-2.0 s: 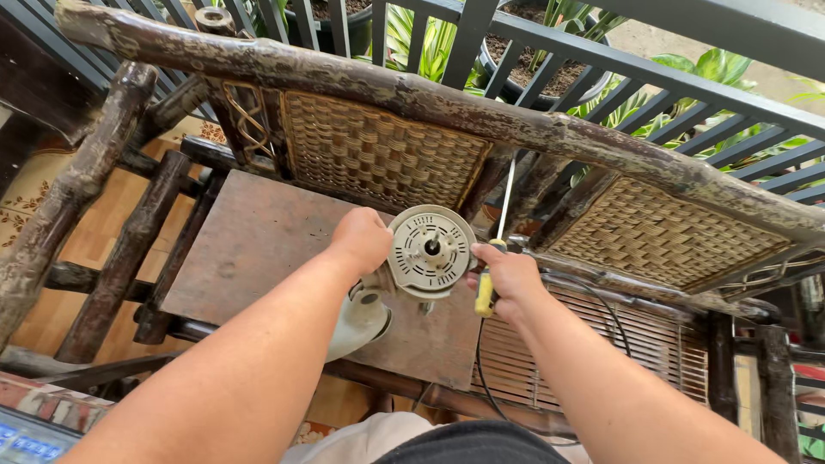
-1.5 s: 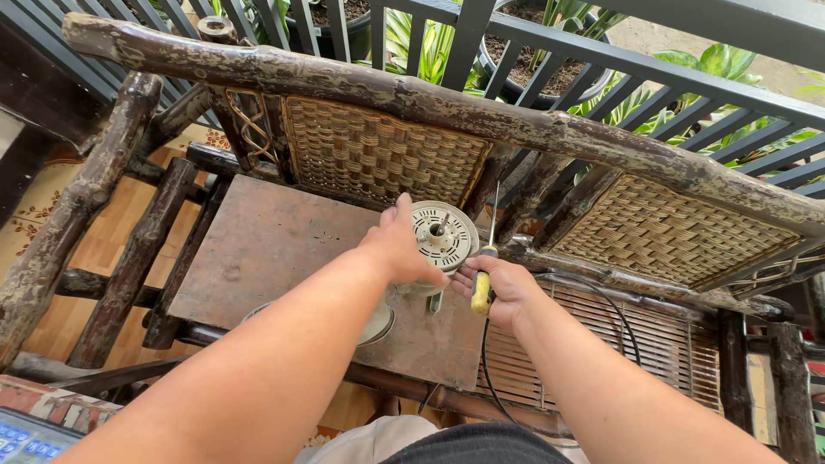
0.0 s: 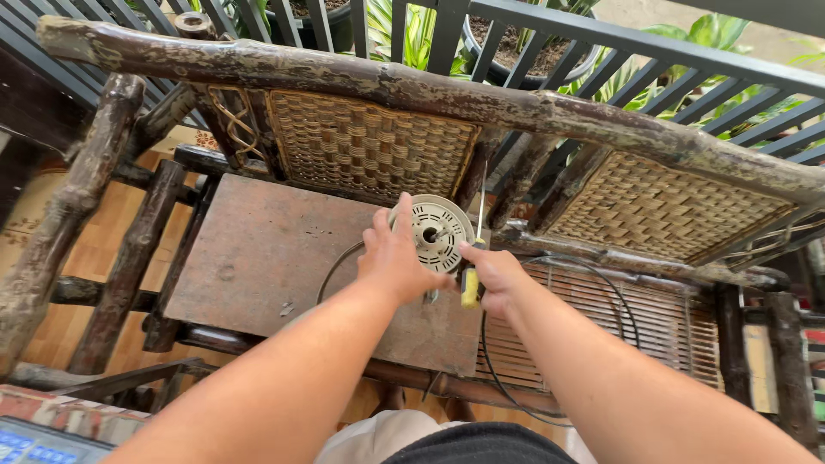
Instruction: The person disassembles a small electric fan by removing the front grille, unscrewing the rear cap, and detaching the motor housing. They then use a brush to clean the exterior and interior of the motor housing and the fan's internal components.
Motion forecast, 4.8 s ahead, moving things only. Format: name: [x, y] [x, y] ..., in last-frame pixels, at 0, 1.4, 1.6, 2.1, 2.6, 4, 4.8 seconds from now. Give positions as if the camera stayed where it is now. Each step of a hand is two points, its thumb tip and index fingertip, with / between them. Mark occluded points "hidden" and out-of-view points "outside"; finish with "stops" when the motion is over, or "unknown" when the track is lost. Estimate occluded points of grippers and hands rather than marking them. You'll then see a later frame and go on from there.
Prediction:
cream electric fan body with motor housing: hidden [385, 291] [386, 287] [378, 283] [378, 283] [372, 266] [350, 277]
round vented motor cover plate: [433, 235] [448, 241] [446, 235] [399, 192] [309, 211] [386, 273] [386, 273]
yellow-and-black screwdriver: [476, 251] [501, 228] [505, 224] [490, 215] [484, 211] [505, 246] [497, 262]
left hand: [447, 281]/[394, 193] [419, 217]/[416, 228] [418, 208]/[416, 220] [372, 188]/[391, 195] [286, 239]/[291, 227] [390, 277]/[370, 251] [330, 235]/[342, 239]
right hand: [461, 242]/[453, 252] [483, 234]/[482, 240] [487, 228]/[485, 234] [472, 221]/[456, 221] [466, 218]/[462, 223] [488, 262]/[489, 260] [490, 283]/[493, 290]

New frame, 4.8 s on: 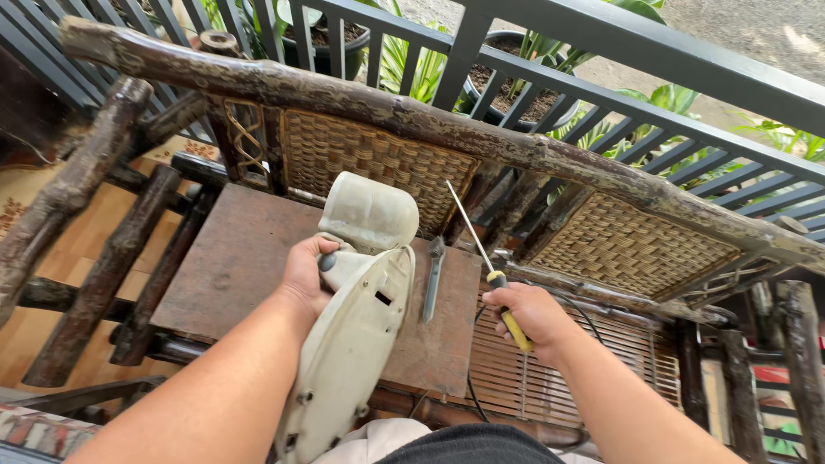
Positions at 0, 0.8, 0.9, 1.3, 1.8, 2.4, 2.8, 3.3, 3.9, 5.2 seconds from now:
cream electric fan body with motor housing: [357, 284] [392, 282] [383, 281] [367, 270] [394, 260] [374, 249] [360, 248] [355, 257] [356, 259] [381, 250]
yellow-and-black screwdriver: [495, 276] [498, 297] [495, 298] [501, 299] [548, 289] [556, 285] [542, 239] [474, 167] [481, 191] [471, 197]
left hand: [334, 242]/[346, 247] [392, 248]/[391, 255] [391, 245]/[377, 246] [411, 314]/[417, 273] [388, 277]/[398, 273] [357, 211]/[368, 214] [325, 202]/[341, 202] [329, 226]/[342, 221] [343, 230]/[352, 229] [378, 265]/[396, 211]
right hand: [489, 296]/[490, 303] [490, 312]/[490, 320] [487, 315]/[488, 322] [497, 317]/[496, 324] [543, 310]/[544, 314] [577, 304]/[568, 290] [570, 255]/[562, 235] [491, 165]/[497, 149] [496, 183]/[505, 173] [476, 194]/[486, 183]

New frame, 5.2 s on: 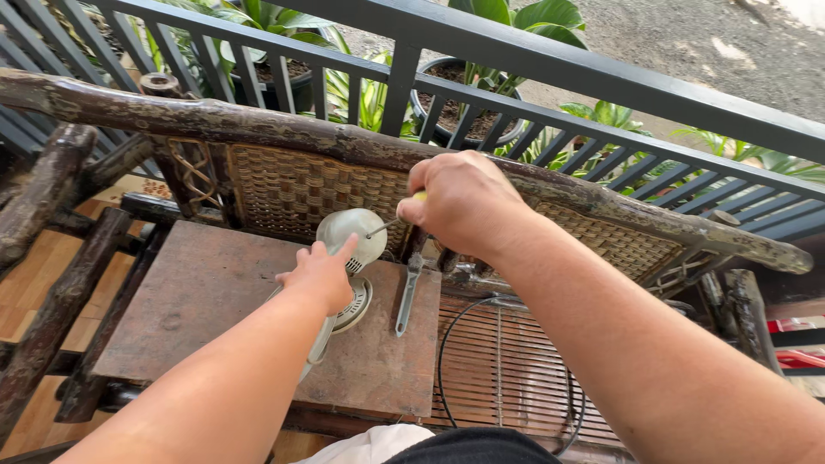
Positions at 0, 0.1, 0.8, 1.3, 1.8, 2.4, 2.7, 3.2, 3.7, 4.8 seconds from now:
yellow-and-black screwdriver: [402, 215] [404, 215] [434, 213] [413, 221] [414, 224] [408, 223] [399, 241] [418, 220] [414, 220] [419, 229]
right hand: [405, 212]/[417, 202] [399, 216]/[400, 197] [446, 203]/[448, 199] [416, 217]/[421, 208] [425, 230]/[429, 213] [413, 224]/[419, 213] [410, 256]/[400, 234] [426, 190]/[457, 224] [417, 219]/[440, 214] [426, 200]/[439, 234]

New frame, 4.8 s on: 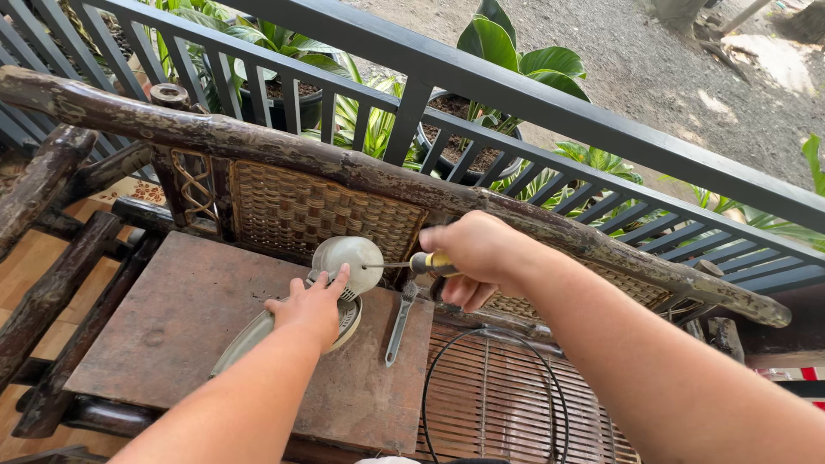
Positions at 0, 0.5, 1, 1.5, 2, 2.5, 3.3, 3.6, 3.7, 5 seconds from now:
yellow-and-black screwdriver: [418, 263] [405, 262] [422, 260] [402, 264] [410, 259] [391, 263] [385, 265] [401, 252] [402, 257] [436, 230]
left hand: [320, 329]/[344, 267] [317, 326]/[345, 268] [318, 323]/[345, 267] [316, 327]/[344, 268] [318, 327]/[339, 268] [315, 328]/[338, 268] [317, 334]/[339, 272] [316, 332]/[334, 270] [314, 331]/[334, 270] [308, 328]/[320, 273]
right hand: [427, 235]/[437, 269] [414, 271]/[433, 269] [427, 250]/[456, 280] [417, 273]/[428, 268] [417, 251]/[417, 265] [401, 272]/[406, 268] [429, 278]/[435, 281] [407, 233]/[415, 249] [414, 226]/[423, 246] [458, 238]/[447, 225]

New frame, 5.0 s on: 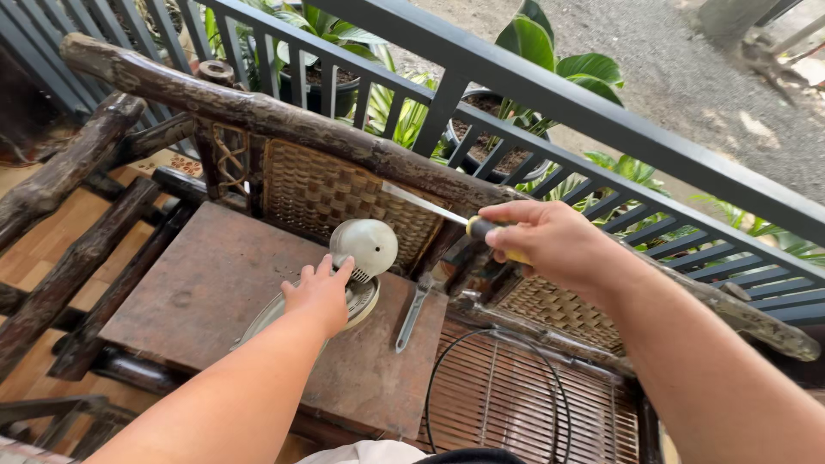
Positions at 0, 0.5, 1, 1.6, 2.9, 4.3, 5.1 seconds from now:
cream electric fan body with motor housing: [338, 275] [317, 306] [329, 295] [318, 288] [328, 272] [545, 258] [547, 310]
yellow-and-black screwdriver: [472, 226] [330, 271] [280, 296] hidden [375, 339] stops
gray cleaning brush: [412, 313] [412, 313] [412, 313] [415, 310] [468, 272] [686, 203] [735, 252]
left hand: [333, 309]/[350, 258] [311, 236]/[316, 255] [277, 294]/[277, 298] [307, 258]/[288, 270] [348, 258]/[297, 233] [584, 132]/[603, 196] [597, 336]/[564, 293]
right hand: [493, 235]/[482, 223] [327, 274]/[326, 278] [399, 281]/[398, 284] [403, 322]/[401, 321] [453, 303]/[455, 294] [631, 179]/[584, 171] [641, 228]/[586, 197]

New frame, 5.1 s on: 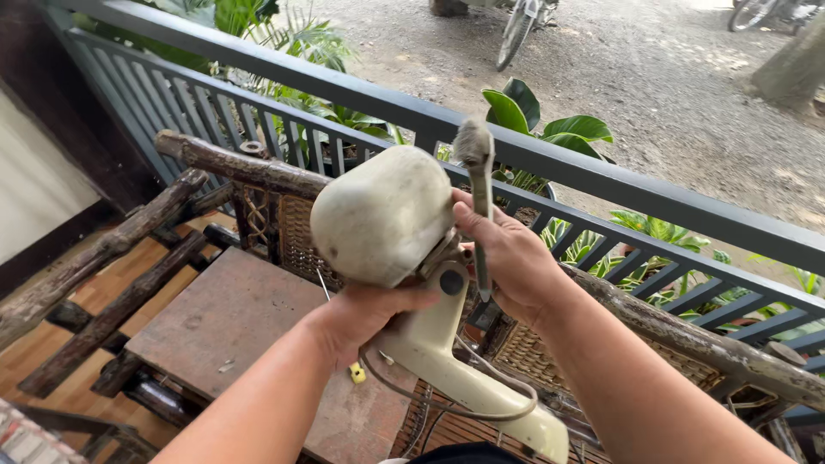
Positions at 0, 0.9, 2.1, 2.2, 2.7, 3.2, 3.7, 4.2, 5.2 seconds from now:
cream electric fan body with motor housing: [419, 290] [416, 281] [415, 285] [419, 297] [414, 287] [413, 285] [399, 289] [403, 295] [399, 275]
gray cleaning brush: [481, 204] [493, 211] [482, 225] [521, 249] [458, 233] [467, 215] [409, 220] [479, 213] [456, 252]
left hand: [436, 300]/[436, 276] [427, 300]/[428, 284] [410, 310]/[444, 288] [409, 318]/[441, 301] [409, 312]/[442, 294] [403, 310]/[427, 292] [388, 305]/[408, 293] [395, 315]/[424, 291] [406, 282]/[411, 282]
right hand: [461, 207]/[441, 194] [503, 220]/[492, 231] [496, 237]/[488, 245] [511, 249]/[529, 253] [459, 250]/[474, 245] [453, 224]/[472, 228] [421, 239]/[446, 246] [470, 231]/[485, 246] [430, 250]/[460, 252]

